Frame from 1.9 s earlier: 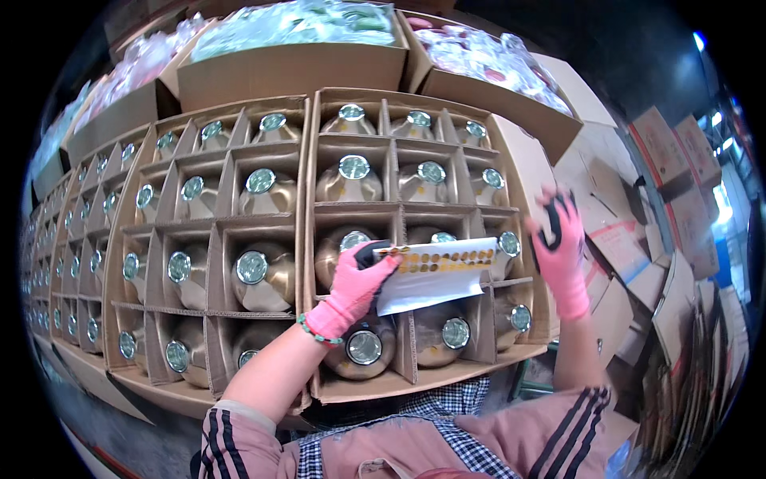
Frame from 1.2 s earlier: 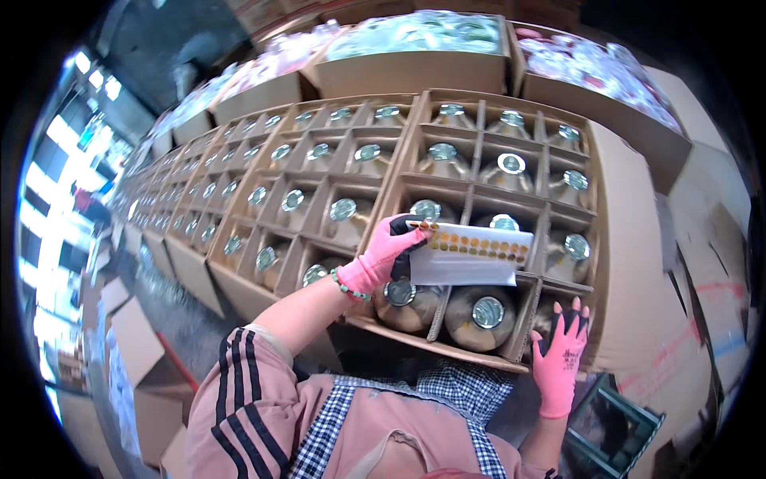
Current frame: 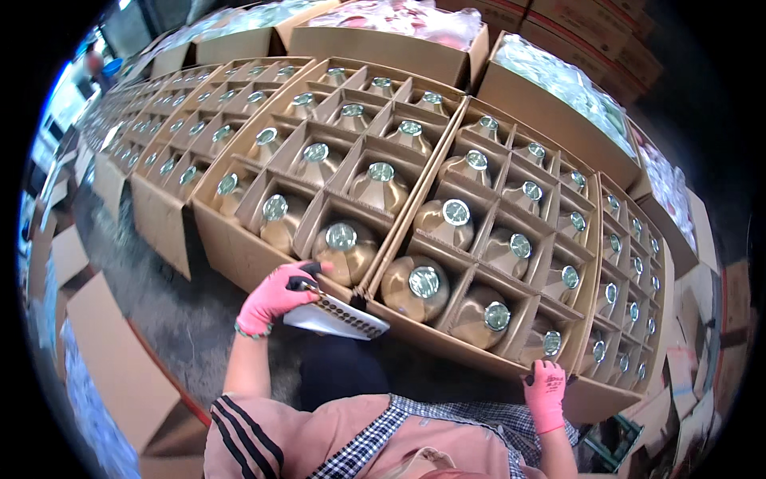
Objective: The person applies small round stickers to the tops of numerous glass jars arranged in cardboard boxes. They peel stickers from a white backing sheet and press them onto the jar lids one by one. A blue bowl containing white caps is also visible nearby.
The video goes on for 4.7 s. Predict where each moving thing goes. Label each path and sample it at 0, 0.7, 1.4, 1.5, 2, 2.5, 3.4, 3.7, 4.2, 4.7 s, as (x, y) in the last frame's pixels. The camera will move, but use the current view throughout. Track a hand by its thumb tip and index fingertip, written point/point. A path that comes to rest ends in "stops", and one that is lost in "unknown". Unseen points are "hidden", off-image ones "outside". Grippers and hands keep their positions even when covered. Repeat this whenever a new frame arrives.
white backing sheet with round gold stickers: (335, 317) (338, 318) (332, 296) (329, 310) (500, 339) (442, 336) (440, 379) (442, 395) (448, 389) (456, 371)
left hand: (314, 300)/(321, 291) (315, 298)/(319, 292) (300, 283)/(300, 281) (305, 280)/(304, 278) (457, 315)/(459, 299) (428, 319)/(439, 309) (450, 355)/(449, 348) (456, 376)/(454, 368) (461, 368)/(454, 363) (466, 347)/(467, 343)
right hand: (524, 379)/(535, 372) (523, 378)/(533, 368) outside outside (509, 380)/(561, 355) (475, 348)/(493, 329) (529, 358)/(533, 355) (541, 363)/(545, 357) (537, 355)/(541, 340) (478, 358)/(491, 348)

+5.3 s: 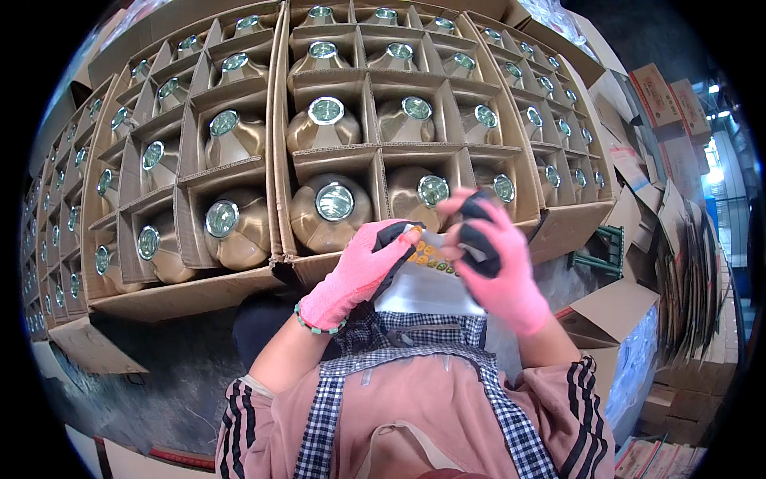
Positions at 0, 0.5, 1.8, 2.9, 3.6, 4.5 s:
white backing sheet with round gold stickers: (427, 275) (430, 309) (418, 267) (457, 317) (437, 234) (426, 251)
left hand: (421, 238)/(419, 237) (438, 284)/(436, 271) (412, 242)/(418, 231) (453, 279)/(449, 256) (374, 214)/(384, 206) (354, 231)/(358, 214)
right hand: (455, 255)/(457, 239) (425, 216)/(425, 209) (431, 240)/(429, 229) (343, 230)/(329, 221) (499, 238)/(506, 206) (504, 247)/(510, 213)

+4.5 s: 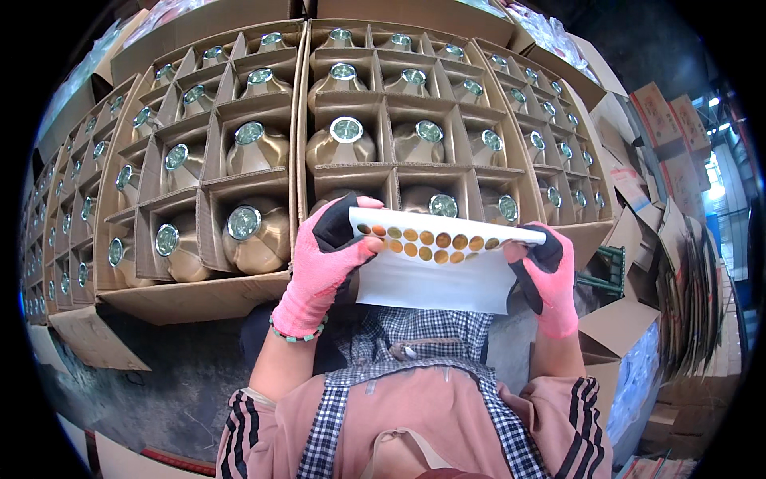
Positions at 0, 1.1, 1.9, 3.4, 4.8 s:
white backing sheet with round gold stickers: (438, 259) (431, 296) (425, 273) (416, 266) (417, 253)
left hand: (376, 236)/(378, 223) (368, 260)/(369, 257) (372, 238)/(370, 233) (381, 228)/(374, 227) (373, 219)/(372, 217)
right hand: (508, 257)/(514, 226) (480, 281)/(485, 257) (502, 254)/(504, 241) (500, 157)/(503, 149) (479, 229)/(483, 217)

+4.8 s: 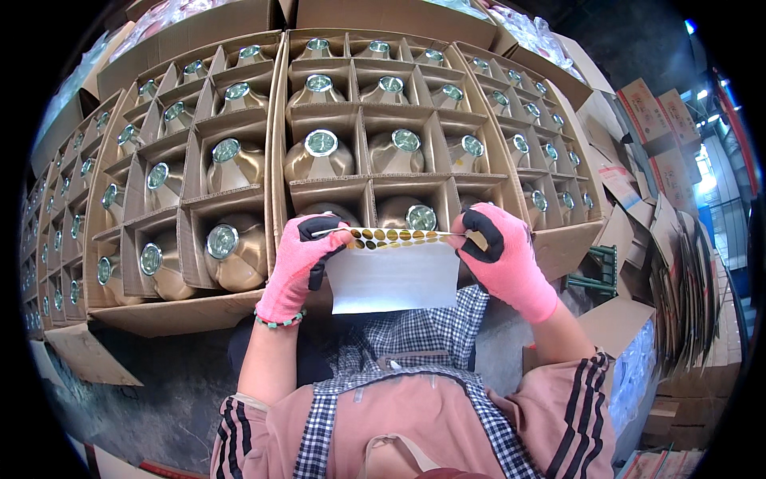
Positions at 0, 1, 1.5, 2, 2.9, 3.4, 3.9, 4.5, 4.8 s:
white backing sheet with round gold stickers: (394, 268) (394, 300) (393, 298) (395, 264) (387, 261) (396, 309) (367, 321) (296, 265) (301, 256)
left hand: (349, 235)/(348, 233) (369, 255)/(362, 255) (367, 251)/(366, 248) (355, 235)/(351, 228) (348, 232)/(348, 225) (384, 276)/(380, 266) (357, 288)/(357, 278) (269, 262)/(271, 252) (269, 260)/(270, 251)
right hand: (456, 242)/(460, 230) (407, 161)/(405, 153) (402, 148)/(394, 129) (449, 240)/(457, 224) (441, 233)/(439, 218) (366, 154)/(367, 142) (327, 166)/(321, 152) (347, 233)/(351, 208) (350, 235)/(348, 211)

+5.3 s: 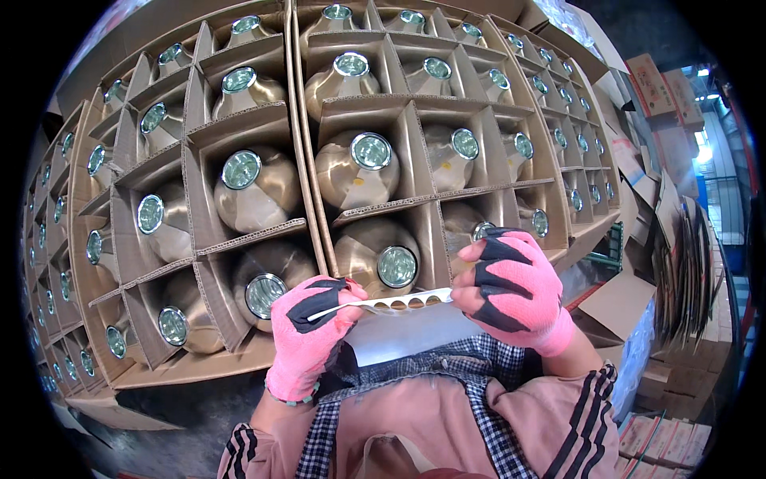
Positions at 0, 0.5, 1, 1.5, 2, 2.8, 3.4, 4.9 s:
white backing sheet with round gold stickers: (409, 323) (412, 326) (410, 314) (397, 304) (400, 321) (409, 310) (411, 305) (388, 313)
left hand: (357, 314)/(358, 302) (357, 307)/(356, 296) (365, 297)/(359, 287) (353, 291)/(349, 282) (357, 298)/(352, 288) (351, 297)/(348, 285) (359, 294)/(355, 284) (343, 296)/(341, 286)
right hand: (463, 303)/(461, 299) (481, 237)/(481, 225) (342, 90)/(339, 82) (357, 93)/(369, 69) (433, 284)/(432, 266) (473, 239)/(471, 228) (420, 82)/(414, 72) (442, 275)/(436, 266)

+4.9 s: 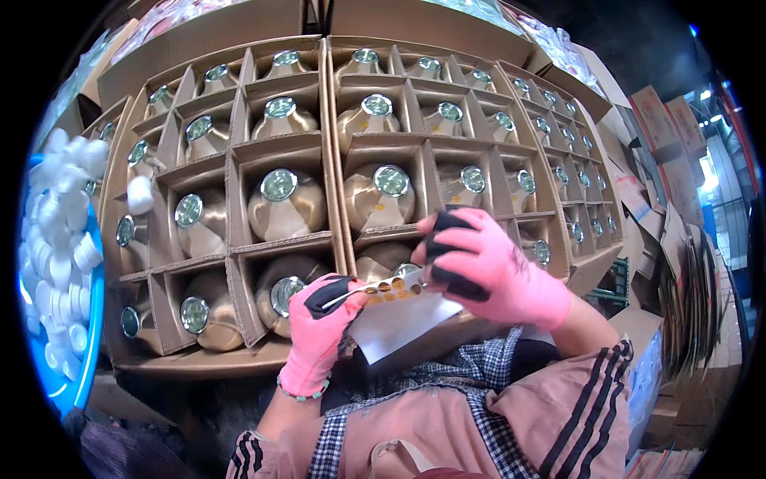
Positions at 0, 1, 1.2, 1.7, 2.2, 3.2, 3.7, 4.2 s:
white backing sheet with round gold stickers: (401, 313) (422, 300) (417, 304) (408, 323) (404, 332) (418, 305) (423, 314) (405, 301)
left hand: (362, 298)/(360, 290) (370, 295)/(366, 285) (369, 299)/(364, 288) (371, 302)/(368, 293) (381, 316)/(381, 304) (361, 296)/(356, 289) (369, 300)/(350, 301) (362, 291)/(340, 291)
right hand: (448, 280)/(444, 267) (500, 115)/(500, 102) (511, 153)/(518, 136) (447, 305)/(453, 280) (437, 312)/(430, 297) (555, 155)/(556, 153) (502, 86)/(509, 82) (457, 71)/(454, 59)

